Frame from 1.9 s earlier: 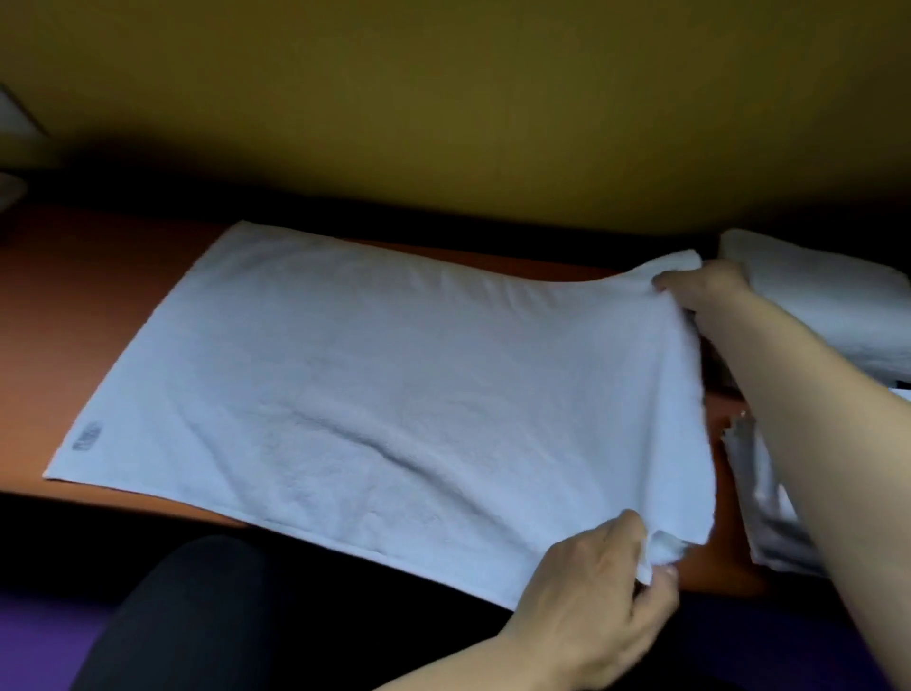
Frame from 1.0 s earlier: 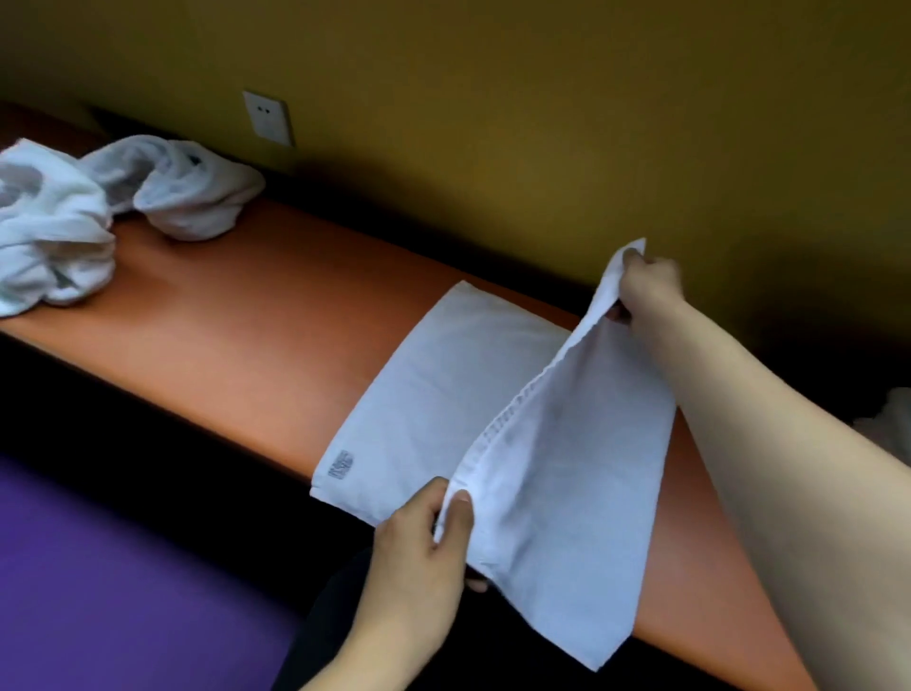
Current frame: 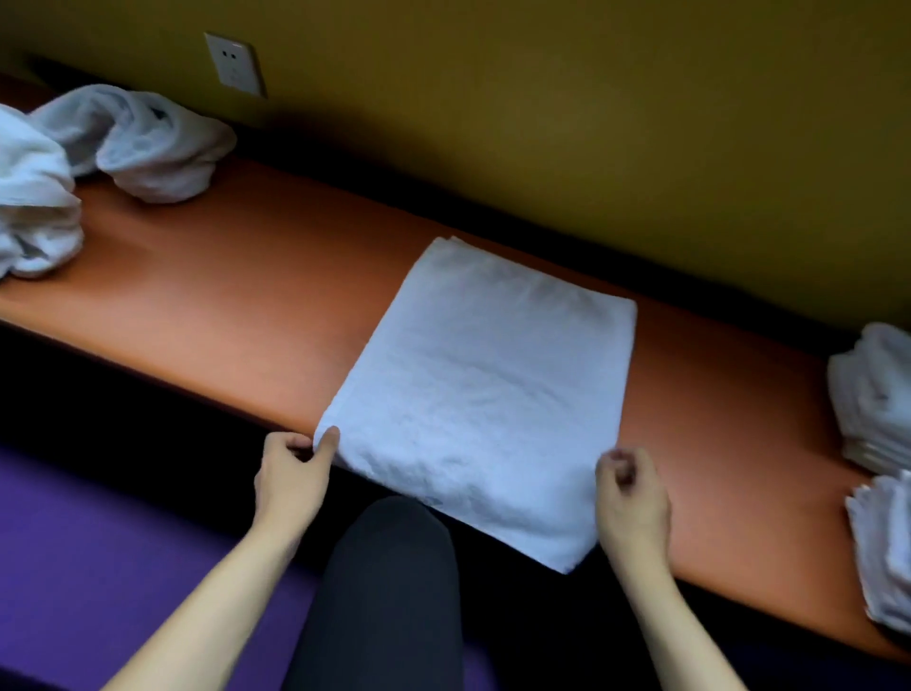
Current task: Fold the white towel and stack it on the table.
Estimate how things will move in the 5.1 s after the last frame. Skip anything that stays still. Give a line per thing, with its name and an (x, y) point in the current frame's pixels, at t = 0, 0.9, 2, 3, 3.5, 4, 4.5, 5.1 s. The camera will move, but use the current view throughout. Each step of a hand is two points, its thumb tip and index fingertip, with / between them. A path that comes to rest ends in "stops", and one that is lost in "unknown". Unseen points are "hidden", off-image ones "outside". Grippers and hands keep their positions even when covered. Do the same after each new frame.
white towel with printed label: (487, 392) (511, 418) (505, 387) (504, 385) (450, 359) (440, 362) (442, 393) (618, 422)
left hand: (334, 429)/(315, 445) (350, 466)/(337, 474) (419, 274)/(408, 302) (433, 396)/(427, 363) (404, 403)/(393, 359) (369, 371)/(376, 356) (406, 381)/(380, 368) (649, 437)/(611, 384)
right hand: (605, 468)/(605, 472) (698, 577)/(695, 561) (661, 330)/(652, 342) (616, 414)/(615, 425) (456, 337)/(460, 361) (436, 351)/(431, 343) (478, 386)/(485, 393) (712, 435)/(708, 419)

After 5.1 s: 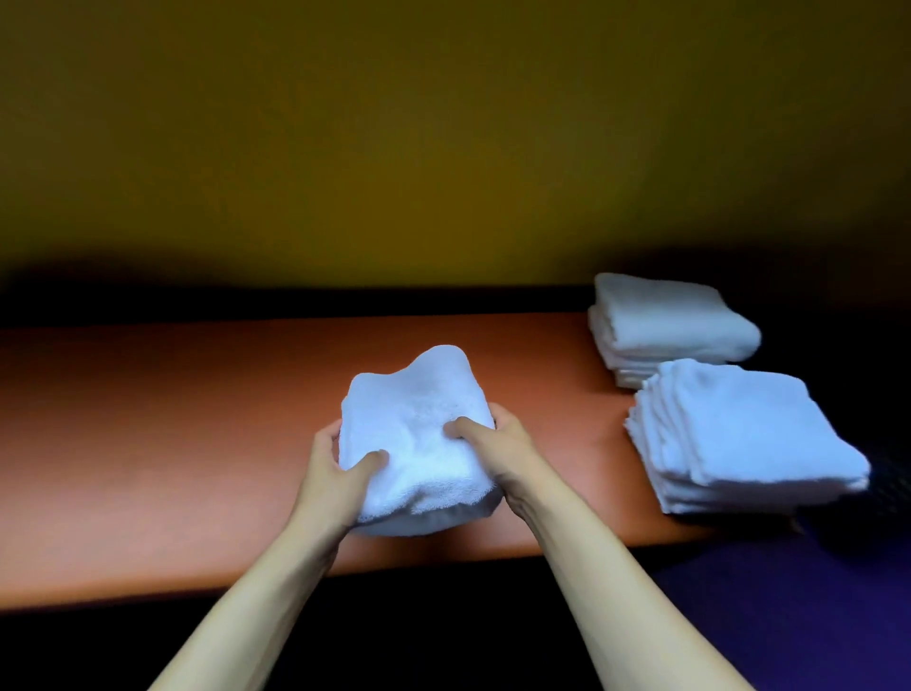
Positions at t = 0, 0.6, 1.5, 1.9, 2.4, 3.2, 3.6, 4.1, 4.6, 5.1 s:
white towel with printed label: (419, 442) (586, 364) (686, 231) (664, 306) (661, 297) stops
left hand: (382, 455)/(358, 419) (586, 347)/(577, 288) (678, 225)/(630, 210) (647, 285)/(633, 265) (643, 304)/(636, 281) (478, 401)/(473, 374) (273, 447)/(275, 416) (1, 560)/(0, 529) outside outside
right hand: (446, 427)/(453, 413) (696, 270)/(678, 292) (781, 213)/(777, 206) (744, 301)/(742, 293) (727, 300)/(732, 284) (538, 388)/(533, 347) (343, 425)/(336, 383) (95, 522)/(80, 477) outside outside

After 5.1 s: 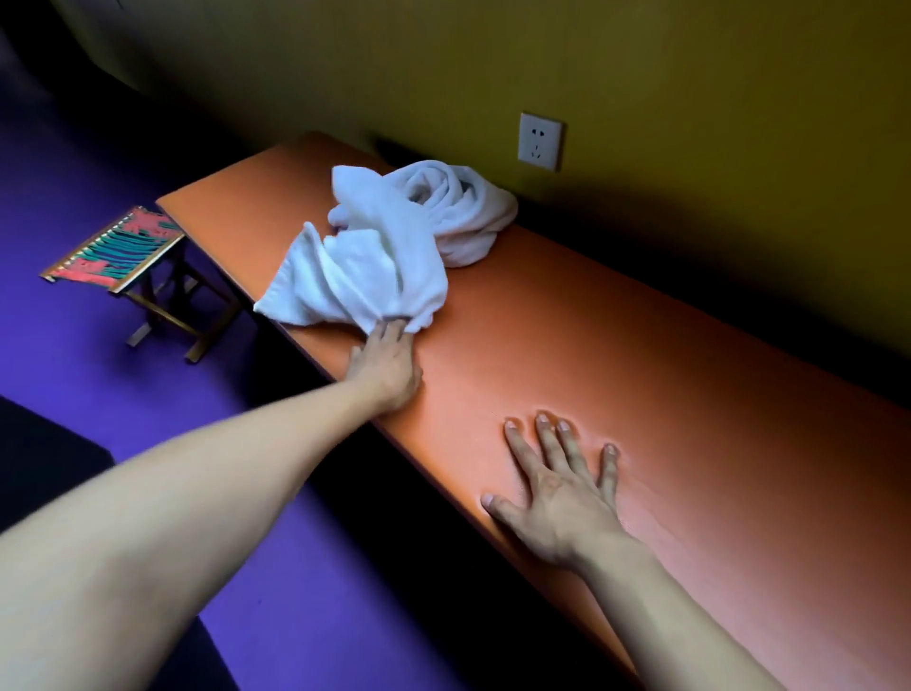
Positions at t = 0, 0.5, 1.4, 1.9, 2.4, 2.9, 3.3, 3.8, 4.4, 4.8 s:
white towel with faint stains: (363, 264) (435, 378) outside hidden hidden hidden hidden outside outside outside
left hand: (413, 364)/(408, 325) (493, 530)/(513, 480) outside unknown
right hand: (488, 489)/(513, 415) (572, 555)/(566, 485) outside unknown

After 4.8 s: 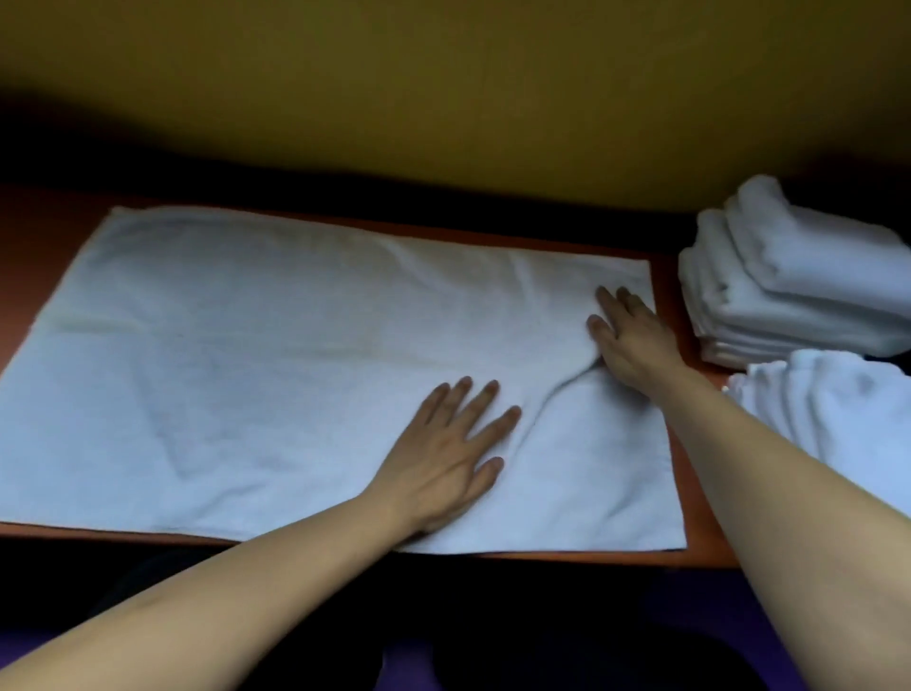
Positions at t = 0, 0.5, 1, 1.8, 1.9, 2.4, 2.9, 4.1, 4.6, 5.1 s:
white towel with faint stains: (356, 373) (368, 374) (377, 380) (329, 414) (289, 420) (224, 412) (279, 401) (266, 481) (268, 507) (308, 423)
left hand: (499, 460)/(508, 406) (615, 549)/(625, 513) (627, 503)/(618, 496) (607, 492)/(575, 532) (495, 483)/(470, 525) (38, 461)/(43, 529) outside outside outside (65, 356)/(68, 406)
right hand: (596, 318)/(601, 291) (616, 311)/(650, 300) (612, 282)/(618, 292) (656, 156)/(657, 165) (578, 150)/(587, 151) (248, 120)/(268, 122) (192, 246)/(208, 229) (527, 590)/(518, 588) (541, 562)/(549, 554) (475, 311)/(467, 322)

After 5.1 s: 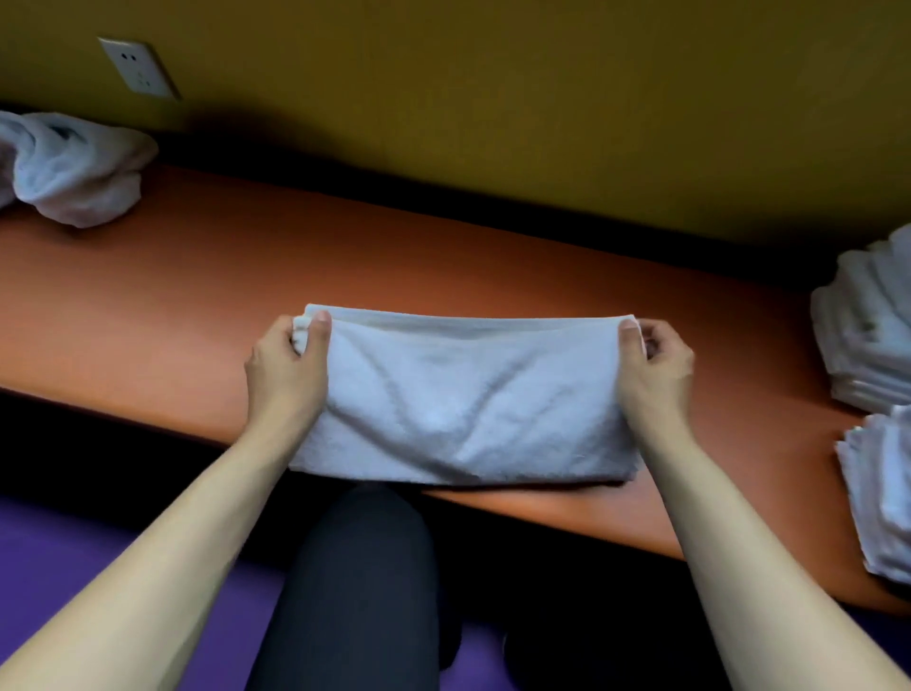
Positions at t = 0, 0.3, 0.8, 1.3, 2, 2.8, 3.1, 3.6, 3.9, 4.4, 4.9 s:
white towel with faint stains: (467, 399) (475, 406) (479, 392) (462, 386) (421, 369) (486, 395) (598, 406) (899, 424) outside outside outside
left hand: (319, 314)/(312, 353) (378, 335)/(355, 304) (437, 392)/(439, 347) (382, 419)/(377, 377) (328, 363)/(338, 356) (444, 417)/(425, 379) (622, 466)/(581, 406) outside outside outside outside
right hand: (631, 321)/(620, 330) (595, 335)/(610, 319) (601, 418)/(609, 431) (560, 362)/(563, 390) (393, 377)/(387, 357) (575, 423)/(567, 424) (800, 475)/(776, 481) outside outside outside outside

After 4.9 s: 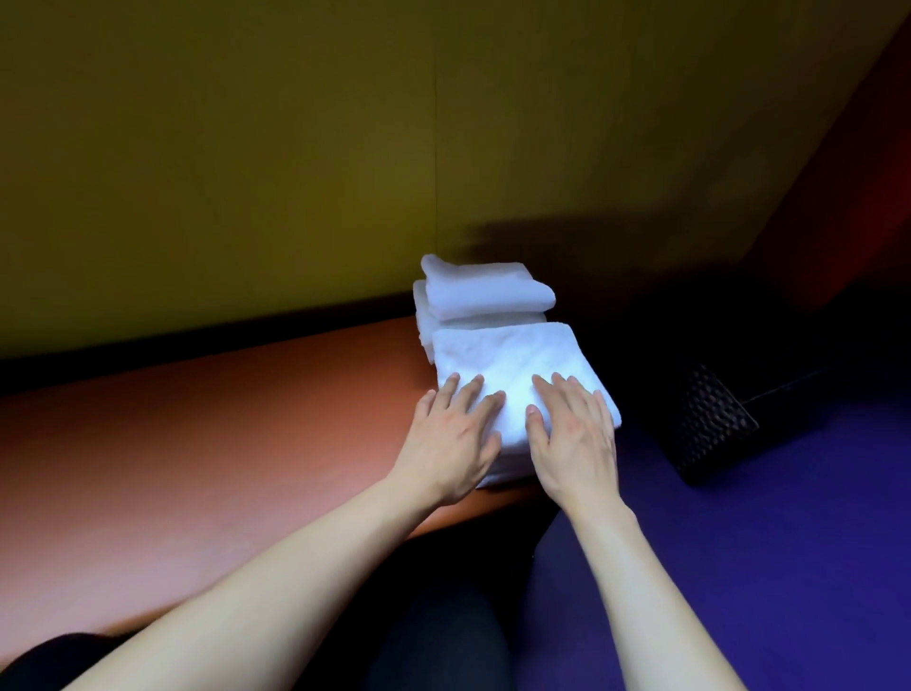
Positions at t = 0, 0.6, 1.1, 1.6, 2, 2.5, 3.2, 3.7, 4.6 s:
left hand: (497, 431)/(497, 397) (273, 509)/(281, 467) outside outside outside outside outside outside outside
right hand: (536, 410)/(541, 382) (342, 463)/(338, 419) (44, 538)/(31, 491) outside outside outside outside (40, 528)/(24, 520) (75, 415)/(70, 413)

